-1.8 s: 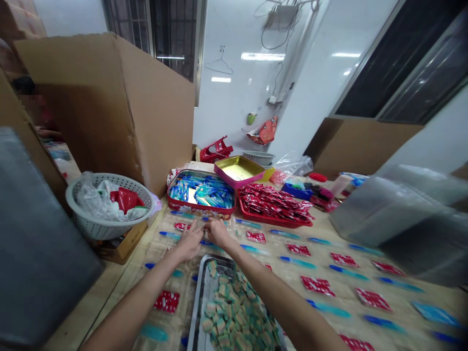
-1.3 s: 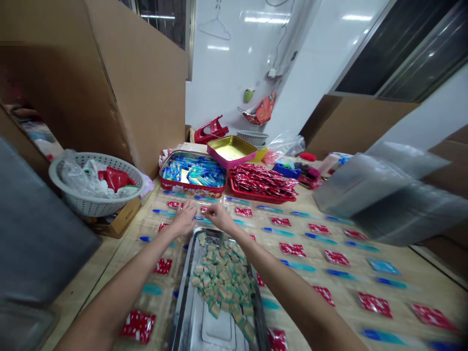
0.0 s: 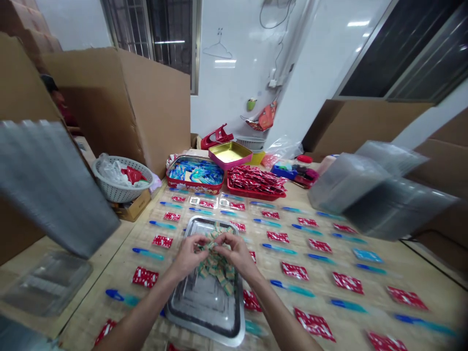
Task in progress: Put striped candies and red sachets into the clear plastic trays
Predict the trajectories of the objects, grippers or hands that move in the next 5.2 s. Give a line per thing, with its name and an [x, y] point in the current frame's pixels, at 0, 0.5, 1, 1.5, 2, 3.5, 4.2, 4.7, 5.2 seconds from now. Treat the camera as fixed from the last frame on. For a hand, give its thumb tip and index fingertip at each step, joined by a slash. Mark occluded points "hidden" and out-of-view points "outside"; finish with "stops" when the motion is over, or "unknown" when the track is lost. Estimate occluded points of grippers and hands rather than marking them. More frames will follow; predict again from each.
small stack of green striped candies: [210, 245] [208, 274] [200, 283] [198, 287] [191, 284] [195, 285] [192, 289] [186, 284] [186, 282]
left hand: [208, 252]/[211, 245] [208, 278]/[211, 279] [198, 286]/[201, 290] [200, 297]/[203, 295] [195, 287]/[196, 290] [200, 286]/[198, 284] [191, 288]/[192, 285] [186, 289]/[183, 281] [188, 286]/[186, 280]
right hand: [214, 247]/[216, 247] [210, 277]/[215, 276] [208, 287]/[210, 286] [203, 287]/[204, 292] [212, 264]/[208, 264] [212, 276]/[216, 283] [205, 284]/[204, 287] [204, 287]/[200, 290] [208, 282]/[206, 286]

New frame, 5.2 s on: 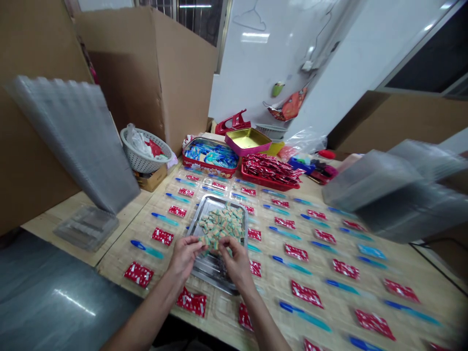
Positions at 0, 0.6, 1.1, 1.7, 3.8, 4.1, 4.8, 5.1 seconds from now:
small stack of green striped candies: [203, 241] [208, 247] [208, 246] [210, 246] hidden hidden hidden [178, 197]
left hand: [205, 243]/[202, 239] [207, 248]/[205, 245] [210, 246]/[209, 242] [211, 247]/[211, 244] [224, 264]/[214, 259] [204, 249]/[194, 243] [176, 209]/[171, 211] [177, 193]/[178, 197]
right hand: [221, 244]/[219, 247] [219, 245]/[214, 247] [209, 246]/[212, 246] [215, 244]/[215, 240] [216, 271]/[213, 264] [203, 250]/[204, 249] [176, 209]/[180, 212] [180, 195]/[183, 195]

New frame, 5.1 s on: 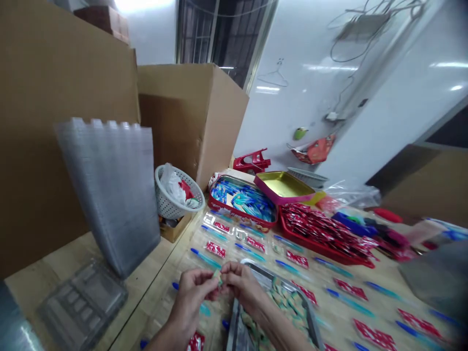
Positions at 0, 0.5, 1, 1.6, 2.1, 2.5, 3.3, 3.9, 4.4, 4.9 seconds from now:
small stack of green striped candies: [218, 277] [214, 212] hidden hidden hidden hidden hidden hidden hidden hidden
left hand: [219, 276]/[217, 278] [210, 257]/[209, 261] [207, 258]/[206, 263] [211, 264]/[208, 268] [245, 304]/[249, 305] [262, 323]/[269, 314] outside outside outside outside
right hand: [220, 275]/[221, 271] [212, 216]/[213, 216] [211, 218]/[209, 220] [211, 219]/[210, 220] [268, 300]/[265, 299] [291, 342]/[289, 343] outside outside outside outside

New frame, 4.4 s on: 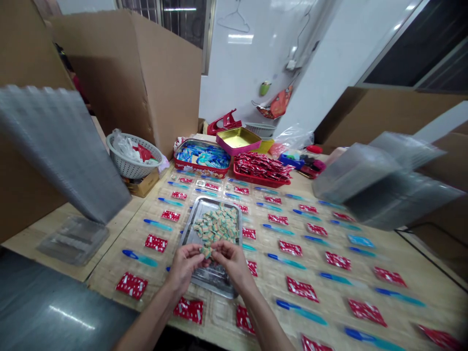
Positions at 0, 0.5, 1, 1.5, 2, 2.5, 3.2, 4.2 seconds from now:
small stack of green striped candies: [206, 252] [207, 265] [200, 267] [203, 267] [204, 268] [202, 264] [203, 263] [203, 251]
left hand: [208, 255]/[207, 251] [202, 269]/[209, 265] [193, 272]/[204, 266] [196, 268]/[204, 265] [197, 269]/[205, 266] [198, 271]/[206, 260] [198, 272]/[208, 261] [196, 268]/[204, 246]
right hand: [210, 252]/[210, 248] [213, 263]/[209, 263] [209, 275]/[202, 268] [210, 273]/[202, 265] [209, 274]/[202, 265] [210, 273]/[200, 263] [211, 268]/[203, 267] [214, 256]/[207, 258]

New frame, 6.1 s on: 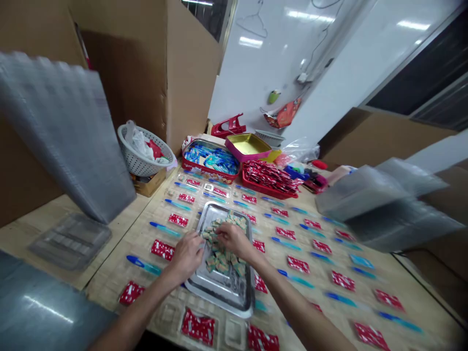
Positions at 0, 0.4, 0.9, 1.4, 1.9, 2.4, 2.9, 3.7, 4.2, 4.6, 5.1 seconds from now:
small stack of green striped candies: hidden hidden hidden [218, 271] [223, 277] [223, 272] [221, 271] [222, 276] [228, 275] [220, 281] [214, 281]
left hand: [200, 249]/[206, 248] [210, 269]/[219, 260] [209, 270]/[217, 259] [212, 276]/[217, 275] [222, 279]/[217, 273] [219, 273]/[219, 266] [213, 273]/[219, 264] [215, 286]/[221, 270] [212, 273]/[213, 274] [219, 278]/[219, 273] [207, 287]/[217, 279]
right hand: [219, 237]/[215, 237] [226, 270]/[220, 264] [233, 269]/[230, 270] [226, 279]/[222, 276] [228, 280]/[229, 279] [229, 280]/[225, 264] [229, 281]/[228, 277] [224, 281]/[225, 278] [230, 279]/[228, 270] [221, 284]/[221, 280] [218, 288]/[215, 279]

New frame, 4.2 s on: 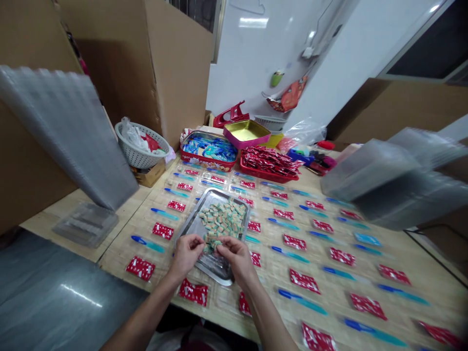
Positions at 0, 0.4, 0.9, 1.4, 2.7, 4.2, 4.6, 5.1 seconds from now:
small stack of green striped candies: [216, 245] [209, 250] [206, 252] [204, 255] [208, 245] stops
left hand: [204, 246]/[205, 246] [207, 247]/[209, 244] [200, 257]/[209, 250] [196, 259]/[206, 252] [206, 246]/[205, 242] [206, 249]/[208, 243] [209, 242]/[211, 238] [210, 241]/[210, 237]
right hand: [217, 247]/[217, 242] [208, 251]/[211, 250] [209, 258]/[206, 250] [211, 262]/[205, 257] [209, 249]/[211, 243] [217, 242]/[216, 246] [214, 242]/[212, 245] [215, 241]/[211, 242]

